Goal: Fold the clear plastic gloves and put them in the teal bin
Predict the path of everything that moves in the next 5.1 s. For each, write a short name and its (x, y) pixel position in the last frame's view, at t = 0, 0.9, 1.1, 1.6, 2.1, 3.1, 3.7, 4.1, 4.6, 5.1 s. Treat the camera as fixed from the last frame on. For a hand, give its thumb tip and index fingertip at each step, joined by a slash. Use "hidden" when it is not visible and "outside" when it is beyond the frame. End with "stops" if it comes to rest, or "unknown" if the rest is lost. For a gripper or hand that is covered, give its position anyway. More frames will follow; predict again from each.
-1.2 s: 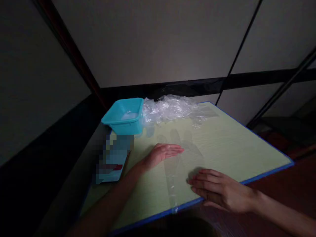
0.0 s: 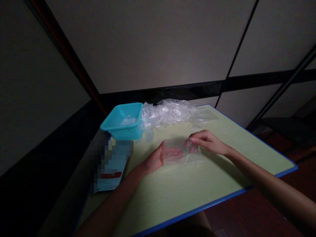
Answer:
left hand: (166, 140)/(181, 152) (173, 147)/(177, 150) (171, 146)/(176, 150) (170, 145)/(178, 148) (170, 145)/(175, 147) (169, 161)/(165, 145) (169, 159)/(166, 143) (183, 177)/(181, 154) (183, 180)/(184, 158) (180, 176)/(176, 153)
right hand: (190, 140)/(186, 148) (185, 130)/(183, 131) (193, 134)/(192, 127) (198, 152)/(200, 136) (197, 153)/(198, 138) (201, 152)/(202, 139) (202, 152)/(200, 141) (191, 170)/(185, 150) (193, 173)/(187, 150) (193, 170)/(188, 147)

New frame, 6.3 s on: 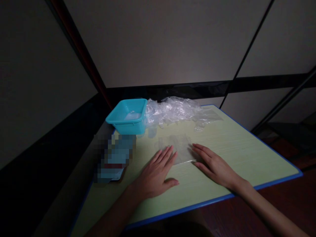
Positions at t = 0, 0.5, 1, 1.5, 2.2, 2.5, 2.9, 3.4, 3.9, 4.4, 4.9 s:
clear plastic glove: (177, 149) (175, 150) (175, 151) (174, 150) (176, 150) (178, 151) (177, 152) (175, 152) (180, 154) (187, 163) (179, 174)
left hand: (177, 183)/(178, 155) (178, 184)/(182, 160) (174, 187)/(174, 160) (181, 183)/(182, 162) (185, 190)/(182, 161) (167, 175)/(161, 153) (166, 173)/(161, 150) (166, 173)/(164, 152) (164, 170)/(170, 170) (161, 166)/(165, 169) (158, 154)/(156, 160)
right hand: (196, 164)/(190, 148) (192, 179)/(185, 154) (195, 189)/(187, 159) (190, 196)/(181, 162) (202, 190)/(193, 161) (209, 169)/(200, 158) (204, 162)/(195, 161) (199, 160)/(192, 158) (202, 156)/(196, 156) (210, 152)/(207, 155) (195, 149)/(196, 152)

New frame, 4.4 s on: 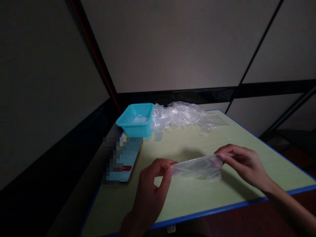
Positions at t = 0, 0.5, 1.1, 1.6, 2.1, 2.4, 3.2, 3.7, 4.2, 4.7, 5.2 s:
clear plastic glove: (196, 167) (187, 178) (179, 164) (181, 162) (181, 161) (180, 160) (181, 157) (182, 157) (183, 157) (184, 156) (186, 157)
left hand: (171, 168)/(174, 171) (167, 156)/(164, 162) (173, 141)/(171, 136) (176, 144)/(180, 135) (162, 152)/(166, 149) (163, 154)/(167, 150) (164, 155)/(168, 148) (164, 156)/(168, 148) (179, 156)/(178, 140) (196, 163)/(186, 142) (198, 163)/(186, 142)
right hand: (219, 156)/(216, 160) (203, 153)/(204, 156) (194, 158)/(200, 160) (209, 165)/(210, 162) (200, 169)/(182, 141) (200, 171)/(184, 142) (198, 172)/(184, 141) (197, 172)/(186, 141) (198, 173)/(186, 142) (194, 170)/(185, 140) (192, 173)/(185, 142)

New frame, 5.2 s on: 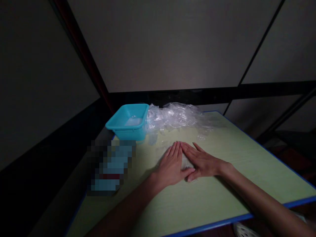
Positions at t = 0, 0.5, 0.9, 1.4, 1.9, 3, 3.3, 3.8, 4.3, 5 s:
clear plastic glove: (181, 163) (176, 162) (174, 162) (175, 163) (174, 163) (174, 163) (174, 163) (174, 164) (175, 162) (173, 153)
left hand: (193, 170)/(182, 146) (182, 172)/(172, 147) (173, 174)/(164, 148) (161, 156)/(164, 147) (160, 154)/(164, 151) (160, 156)/(164, 156) (160, 156)/(164, 156) (159, 155)/(163, 155) (159, 155)/(162, 155) (158, 153)/(161, 152)
right hand: (186, 181)/(180, 146) (188, 184)/(180, 147) (188, 185)/(179, 148) (188, 182)/(180, 147) (198, 180)/(192, 172) (200, 185)/(196, 184) (198, 177)/(192, 174) (194, 168)/(188, 166) (196, 166)/(190, 164) (188, 151)/(191, 156)

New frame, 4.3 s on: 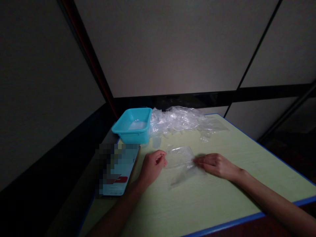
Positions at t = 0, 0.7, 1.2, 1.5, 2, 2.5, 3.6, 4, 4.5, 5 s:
clear plastic glove: (181, 164) (178, 155) stops
left hand: (164, 157)/(167, 158) (163, 156)/(166, 154) (162, 154)/(161, 147) (164, 157)/(160, 147) (163, 159)/(161, 146) (162, 157)/(160, 148) (202, 162)/(192, 145) (193, 162)/(183, 146) (175, 162)/(166, 148) (172, 164)/(163, 142)
right hand: (202, 168)/(195, 166) (193, 153)/(196, 158) (192, 150)/(189, 142) (192, 151)/(188, 143) (184, 162)/(182, 143) unknown

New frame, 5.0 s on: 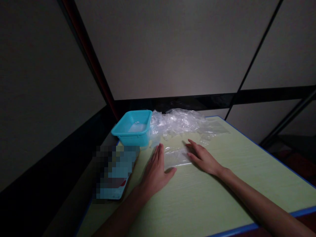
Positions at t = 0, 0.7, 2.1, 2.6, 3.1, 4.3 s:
clear plastic glove: (177, 157) (177, 161) (176, 158) (175, 158) (179, 163) (176, 161)
left hand: (172, 167)/(162, 145) (160, 162)/(161, 144) (193, 192)/(194, 168) (192, 194)/(194, 169) (173, 171)/(173, 155) (186, 180)/(186, 169)
right hand: (188, 154)/(186, 140) (199, 156)/(191, 145) (204, 170)/(192, 168) (202, 171)/(192, 166) (202, 171)/(193, 168) (195, 168)/(197, 171)

